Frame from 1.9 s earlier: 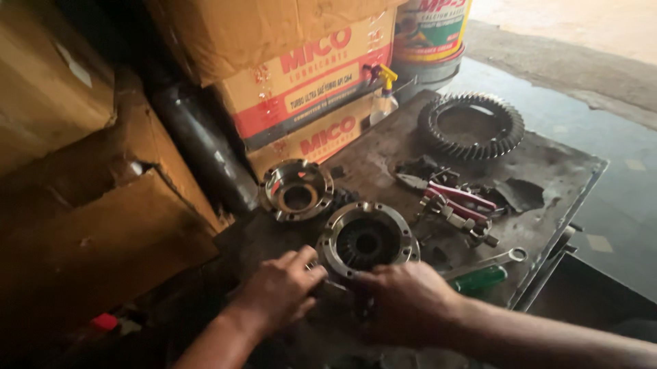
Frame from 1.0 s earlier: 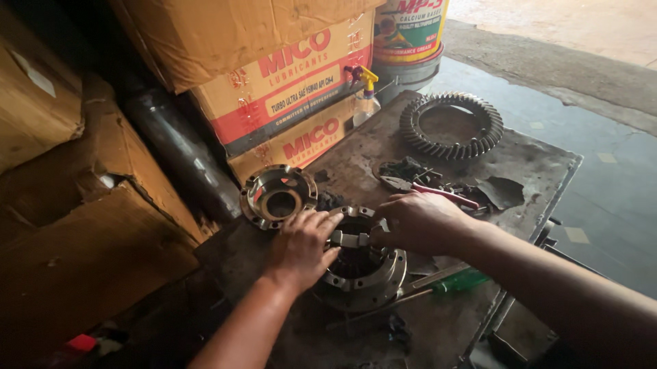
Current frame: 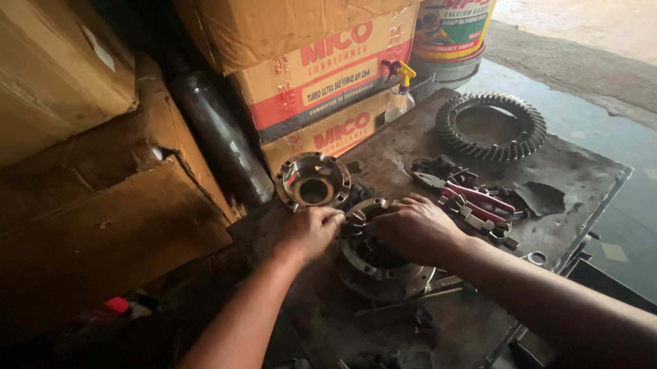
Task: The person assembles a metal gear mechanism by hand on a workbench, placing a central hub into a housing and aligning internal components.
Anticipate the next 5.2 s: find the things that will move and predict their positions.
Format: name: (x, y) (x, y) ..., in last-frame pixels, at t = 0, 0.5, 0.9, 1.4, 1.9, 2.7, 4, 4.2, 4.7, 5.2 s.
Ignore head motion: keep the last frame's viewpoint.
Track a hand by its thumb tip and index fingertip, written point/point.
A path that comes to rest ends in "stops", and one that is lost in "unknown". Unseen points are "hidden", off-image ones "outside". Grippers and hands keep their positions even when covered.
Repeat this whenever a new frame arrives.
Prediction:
cross shaft with two small bevel gears: (363, 227) (374, 221) (372, 221) (381, 224) (380, 225) (377, 202) (378, 203) (380, 200) (399, 204) (405, 195)
flanged steel differential housing: (384, 254) (384, 254) (384, 254) (384, 254) (384, 254) (388, 217) stops
left hand: (345, 218)/(342, 216) (346, 234)/(347, 210) (358, 238)/(346, 199) (359, 239)/(353, 198) (361, 235)/(348, 196) (376, 249)/(344, 178) (359, 217)/(349, 184) (359, 218)/(347, 184) (417, 222)/(402, 180) (424, 213)/(403, 179)
right hand: (380, 235)/(369, 229) (391, 232)/(386, 221) (388, 229)/(391, 222) (395, 236)/(392, 206) (413, 239)/(404, 211) (415, 236)/(402, 175) (466, 175)/(456, 172) (463, 183)/(450, 181) (430, 184)/(426, 176) (427, 195)/(424, 181)

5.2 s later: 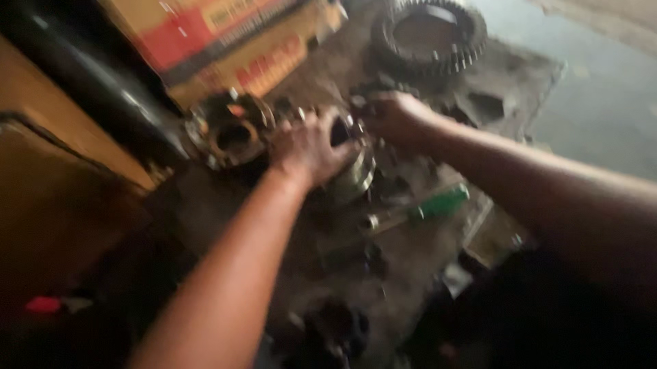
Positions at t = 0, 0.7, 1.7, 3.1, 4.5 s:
cross shaft with two small bevel gears: (337, 129) (323, 116) (319, 112) (324, 120) (325, 134)
left hand: (359, 146)/(334, 110) (345, 124)/(323, 99) (342, 120)/(324, 101) (346, 141)/(328, 99) (339, 154)/(321, 116)
right hand: (362, 125)/(358, 110) (357, 109)/(350, 104) (362, 112)/(350, 95) (352, 97)/(354, 108) (344, 131)/(339, 111)

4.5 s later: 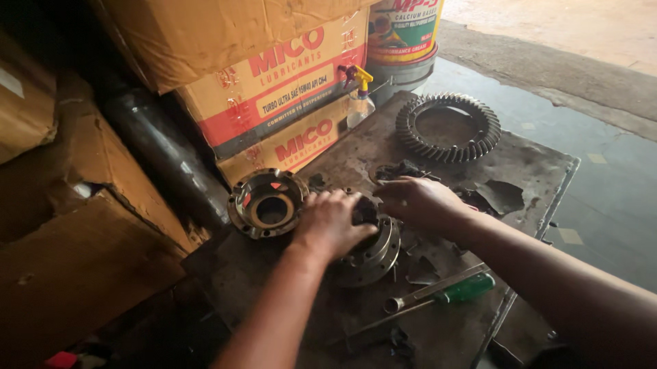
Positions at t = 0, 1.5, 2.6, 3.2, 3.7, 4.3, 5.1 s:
cross shaft with two small bevel gears: (360, 211) (352, 224) (351, 220) (354, 227) (339, 222) (324, 245) (339, 297)
left hand: (372, 230)/(357, 195) (330, 218)/(323, 211) (334, 238)/(322, 199) (330, 222)/(319, 207) (334, 237)/(320, 202) (324, 255)/(308, 240) (323, 297)/(296, 274)
right hand: (378, 211)/(374, 193) (374, 220)/(371, 202) (377, 225)/(369, 200) (370, 215)/(378, 205) (349, 225)/(333, 206) (342, 266)/(352, 253) (360, 288)/(343, 268)

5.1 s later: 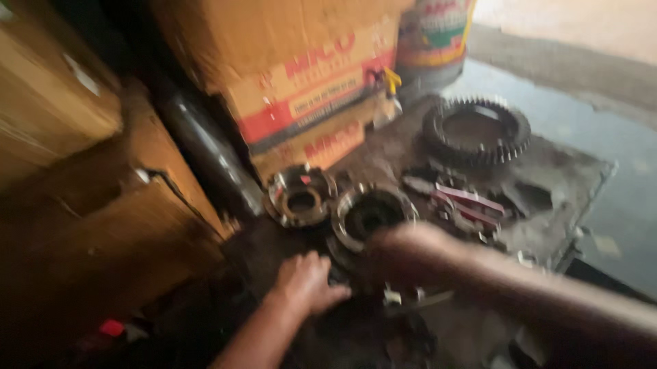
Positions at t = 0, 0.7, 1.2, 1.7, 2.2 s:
dark bevel side gear: hidden (532, 294) (552, 255) (595, 170) (357, 193)
left hand: (348, 295)/(323, 272) (269, 282)/(242, 270) (289, 285)/(276, 271) (374, 187)/(363, 191) (335, 180)/(342, 179)
right hand: (384, 286)/(369, 267) (561, 337)/(547, 318) (525, 264)/(511, 244) (445, 187)/(425, 169) (385, 175)/(365, 204)

